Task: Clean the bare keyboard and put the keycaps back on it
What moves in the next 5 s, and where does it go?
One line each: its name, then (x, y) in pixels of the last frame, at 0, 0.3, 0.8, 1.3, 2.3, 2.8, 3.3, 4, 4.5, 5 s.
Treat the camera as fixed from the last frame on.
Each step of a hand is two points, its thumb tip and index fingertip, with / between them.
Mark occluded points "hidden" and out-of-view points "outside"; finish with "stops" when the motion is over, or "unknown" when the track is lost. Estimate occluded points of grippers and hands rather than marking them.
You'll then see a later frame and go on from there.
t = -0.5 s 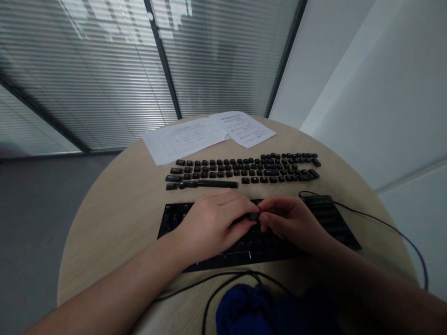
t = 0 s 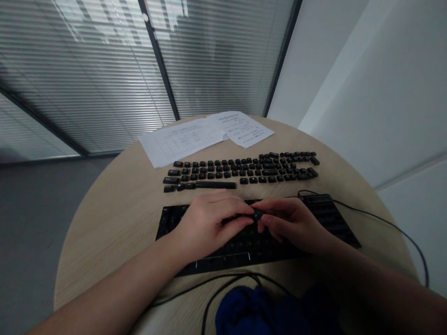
black keycap: (256, 216) (255, 213) (266, 198) (254, 205) hidden hidden hidden hidden hidden hidden
black keycap: hidden hidden hidden hidden hidden hidden (261, 150) (256, 152) (262, 158) (260, 206)
left hand: (252, 219)/(254, 216) (250, 216)/(251, 219) (236, 208)/(238, 212) (218, 206)/(220, 208) (219, 213)/(223, 217) (228, 213)/(223, 217) (228, 215)/(224, 218) (231, 216)/(227, 219) (230, 214)/(227, 218) (235, 214)/(232, 220)
right hand: (258, 220)/(248, 211) (257, 217)/(252, 207) (268, 205)/(262, 198) (258, 214)/(253, 211) (290, 183)/(281, 180) (278, 160)/(273, 161) (263, 153)/(261, 152) (256, 153)/(256, 153) (261, 166)/(260, 161) (263, 216)/(259, 215)

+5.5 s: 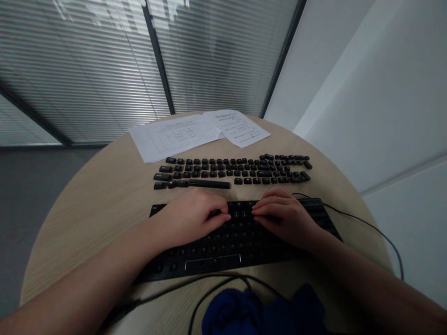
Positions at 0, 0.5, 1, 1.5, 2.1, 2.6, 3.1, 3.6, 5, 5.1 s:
black keycap: hidden hidden hidden hidden hidden hidden hidden (269, 150) (256, 151) (257, 151)
right hand: (256, 217)/(254, 218) (257, 218)/(254, 221) (257, 216)/(265, 228) (255, 217)/(266, 227) (257, 215)/(257, 220) (256, 214)/(258, 221) (284, 185)/(273, 186) (269, 150)/(266, 150) (257, 151)/(256, 150) (258, 152)/(256, 152)

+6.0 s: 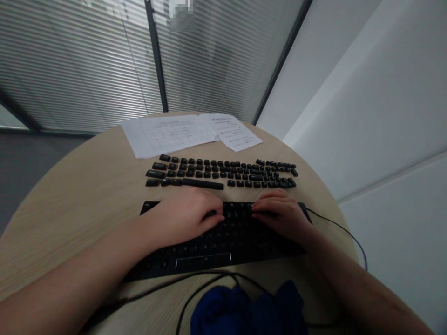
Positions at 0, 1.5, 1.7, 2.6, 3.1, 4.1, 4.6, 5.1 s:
black keycap: (259, 161) (259, 161) (259, 161) (259, 161) (259, 161) (257, 160) (269, 174) (264, 208)
right hand: (254, 214)/(254, 212) (254, 217)/(255, 223) (253, 218)/(258, 225) (279, 188)/(272, 193) (272, 167)/(269, 167) (259, 162)/(256, 161) (272, 178)/(267, 175) (268, 214)/(261, 213)

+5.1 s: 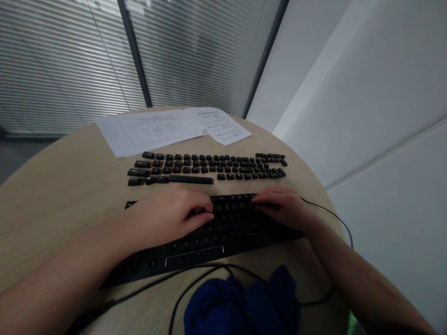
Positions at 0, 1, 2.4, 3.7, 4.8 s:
black keycap: (258, 154) (258, 154) (257, 155) (274, 190) (276, 190)
left hand: (209, 216)/(209, 220) (212, 215)/(210, 220) (209, 222)/(207, 230) (211, 224)/(212, 232) (214, 221)/(220, 229)
right hand: (258, 205)/(251, 205) (260, 209)/(248, 211) (258, 154)/(258, 153) (277, 194)/(272, 191) (276, 194)/(274, 187)

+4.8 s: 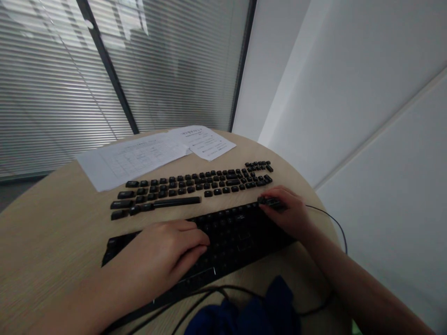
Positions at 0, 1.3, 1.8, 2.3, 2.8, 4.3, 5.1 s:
black keycap: (262, 200) (251, 206) (252, 206) (250, 206) (250, 207) (252, 207) hidden
left hand: (201, 245)/(209, 252) (202, 240)/(208, 249) (200, 240)/(207, 249) (200, 240)/(205, 250) (200, 240)/(205, 250) (198, 240)/(205, 245) (196, 240)/(201, 248)
right hand: (263, 204)/(260, 198) (254, 216)/(254, 214) (255, 217)/(256, 219) (256, 217)/(252, 216) (256, 218)/(255, 219) (257, 218)/(254, 219) (254, 161)/(251, 160)

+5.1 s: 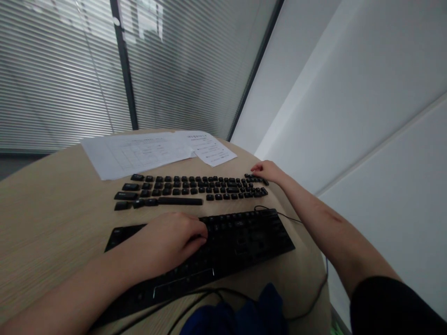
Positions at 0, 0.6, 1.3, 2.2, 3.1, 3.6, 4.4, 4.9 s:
black keycap: (247, 175) (245, 173) (262, 212) (258, 213) stops
right hand: (254, 173)/(251, 171) (247, 174)/(245, 173) (263, 220)/(256, 215) (261, 221)/(253, 220) (261, 222)/(257, 225) (264, 222)/(258, 224) (261, 222)/(255, 221) (259, 222)/(257, 227)

